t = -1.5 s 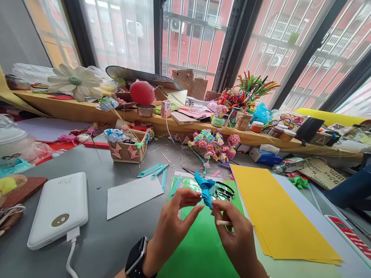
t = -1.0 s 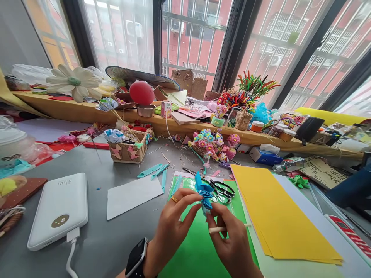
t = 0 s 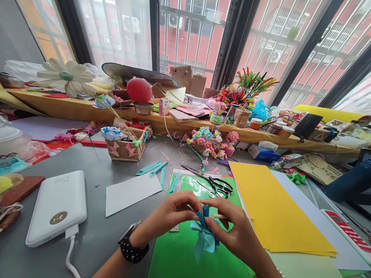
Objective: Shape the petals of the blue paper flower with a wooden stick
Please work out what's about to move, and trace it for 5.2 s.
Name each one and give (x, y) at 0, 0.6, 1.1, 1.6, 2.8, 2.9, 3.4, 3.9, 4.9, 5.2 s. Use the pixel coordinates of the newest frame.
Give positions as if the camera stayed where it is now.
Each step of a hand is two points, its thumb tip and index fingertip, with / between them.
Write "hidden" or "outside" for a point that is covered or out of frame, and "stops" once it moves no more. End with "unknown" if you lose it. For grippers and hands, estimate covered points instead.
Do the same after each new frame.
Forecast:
blue paper flower: (205, 230) (205, 214) (206, 216) (205, 218) (203, 218) (203, 218) (204, 215) stops
left hand: (203, 216)/(203, 217) (209, 230)/(208, 190) (203, 212)/(206, 199) (200, 210)/(202, 206) (203, 209)/(201, 207) (203, 209)/(201, 206) (203, 209)/(201, 203) (201, 208)/(201, 205) (202, 211)/(200, 210) (202, 209)/(201, 206)
right hand: (207, 219)/(199, 206) (211, 208)/(216, 207) (209, 210)/(212, 207) (209, 211)/(212, 210) (209, 213)/(211, 212) (208, 212)/(211, 212) (211, 213)/(213, 208) (210, 212)/(211, 210) stops

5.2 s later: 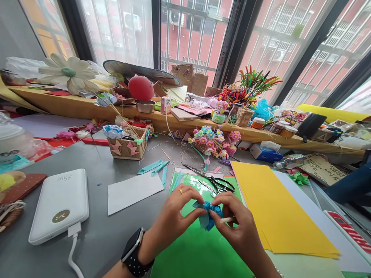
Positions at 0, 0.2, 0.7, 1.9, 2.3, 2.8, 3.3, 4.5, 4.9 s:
blue paper flower: (208, 214) (208, 214) (210, 220) (215, 223) (210, 231) (210, 232) (211, 234) (209, 229) (208, 228)
thin wooden stick: (230, 220) (230, 221) (230, 223) (247, 237) (236, 235) (235, 234) (237, 239) (234, 236) (235, 235)
left hand: (205, 209)/(204, 206) (205, 211)/(205, 208) (207, 217)/(206, 215) (216, 228)/(211, 219) (211, 227)/(208, 225) (210, 224)/(209, 222) (211, 226)/(210, 221) (205, 224)/(208, 222) (207, 222)/(208, 219)
right hand: (214, 212)/(212, 209) (215, 213)/(212, 210) (219, 224)/(214, 219) (224, 227)/(224, 226) (218, 228)/(216, 222) (215, 227)/(216, 219) (216, 229)/(217, 221) (215, 229)/(216, 221) (216, 224)/(215, 218)

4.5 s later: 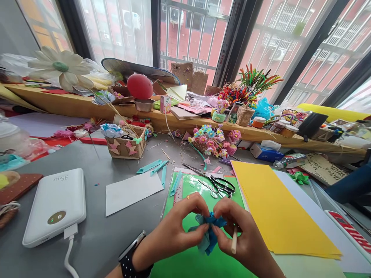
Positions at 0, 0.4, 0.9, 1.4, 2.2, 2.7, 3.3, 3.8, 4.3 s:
blue paper flower: (209, 230) (208, 230) (209, 230) (207, 226) (204, 226) (204, 227) (206, 223) (205, 222) (205, 225)
thin wooden stick: (235, 237) (236, 237) (234, 234) (228, 231) (226, 230) (226, 230) (227, 230) stops
left hand: (205, 226)/(208, 223) (207, 223)/(208, 220) (207, 221)/(208, 220) (205, 217)/(203, 221) (197, 219)/(201, 220) (198, 219)/(199, 220) (199, 219)/(203, 221) (198, 217)/(202, 219) (200, 222)/(204, 218)
right hand: (216, 230)/(217, 222) (216, 225)/(215, 219) (216, 223)/(215, 220) (214, 222)/(213, 221) (213, 221)/(210, 221) (213, 221)/(209, 220) (214, 221)/(211, 221) (215, 219)/(210, 219) (214, 222)/(213, 220)

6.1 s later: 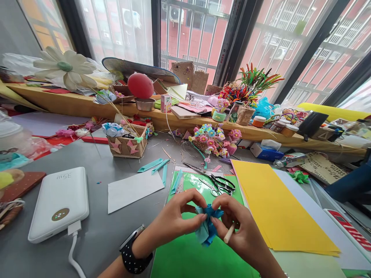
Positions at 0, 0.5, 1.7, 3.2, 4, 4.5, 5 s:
blue paper flower: (208, 223) (207, 223) (208, 226) (206, 217) (206, 217) (205, 219) (198, 221)
thin wooden stick: (231, 231) (230, 231) (231, 231) (229, 226) (227, 228) (235, 219) (234, 216)
left hand: (206, 216)/(207, 213) (206, 216)/(205, 215) (208, 215)/(207, 216) (202, 213)/(202, 220) (199, 213)/(203, 216) (199, 212)/(204, 215) (201, 194)/(201, 195)
right hand: (213, 219)/(214, 214) (213, 220)/(213, 216) (215, 217)/(214, 216) (215, 215)/(212, 216) (217, 212)/(211, 213) (213, 212)/(207, 209) (212, 207)/(205, 209)

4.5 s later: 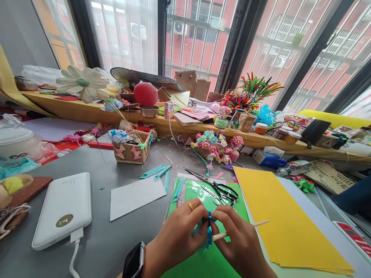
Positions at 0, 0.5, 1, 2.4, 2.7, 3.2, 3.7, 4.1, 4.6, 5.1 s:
blue paper flower: (209, 229) (202, 231) (199, 235) (203, 216) (202, 218) (204, 228) stops
thin wooden stick: (239, 230) (238, 227) (236, 227) (242, 228) (241, 229) (233, 226) (233, 227) (230, 228) (227, 229) (227, 227)
left hand: (202, 222)/(207, 225) (204, 202)/(204, 203) (207, 214)/(205, 216) (204, 217)/(207, 209) (200, 218)/(206, 213) (209, 216)/(204, 211) (204, 221)/(206, 215) (204, 220)/(206, 215) (203, 222)/(204, 218) (198, 226)/(204, 225)
right hand: (216, 222)/(211, 219) (216, 217)/(209, 218) (211, 221)/(206, 219) (217, 216)/(213, 215) (215, 219)/(210, 217) (212, 223)/(212, 220) (214, 225)/(212, 221) (216, 229)/(213, 223) (214, 227)/(215, 224) (217, 227)/(214, 229)

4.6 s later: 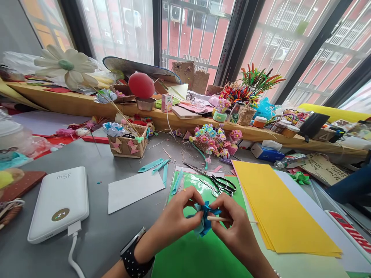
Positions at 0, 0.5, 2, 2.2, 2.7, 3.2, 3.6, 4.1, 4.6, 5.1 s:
blue paper flower: (205, 216) (203, 217) (200, 230) (200, 230) (200, 230) (201, 228) (202, 225) (203, 222) stops
thin wooden stick: (225, 219) (224, 218) (228, 222) (230, 221) (231, 221) (231, 220) (232, 217) (234, 216) stops
right hand: (212, 217)/(212, 215) (215, 218)/(212, 220) (209, 219)/(206, 223) (210, 217)/(207, 222) (209, 216)/(207, 220) (208, 212)/(208, 219) (212, 212)/(208, 215) (212, 209)/(207, 208) (212, 210)/(206, 212) (213, 211)/(208, 213)

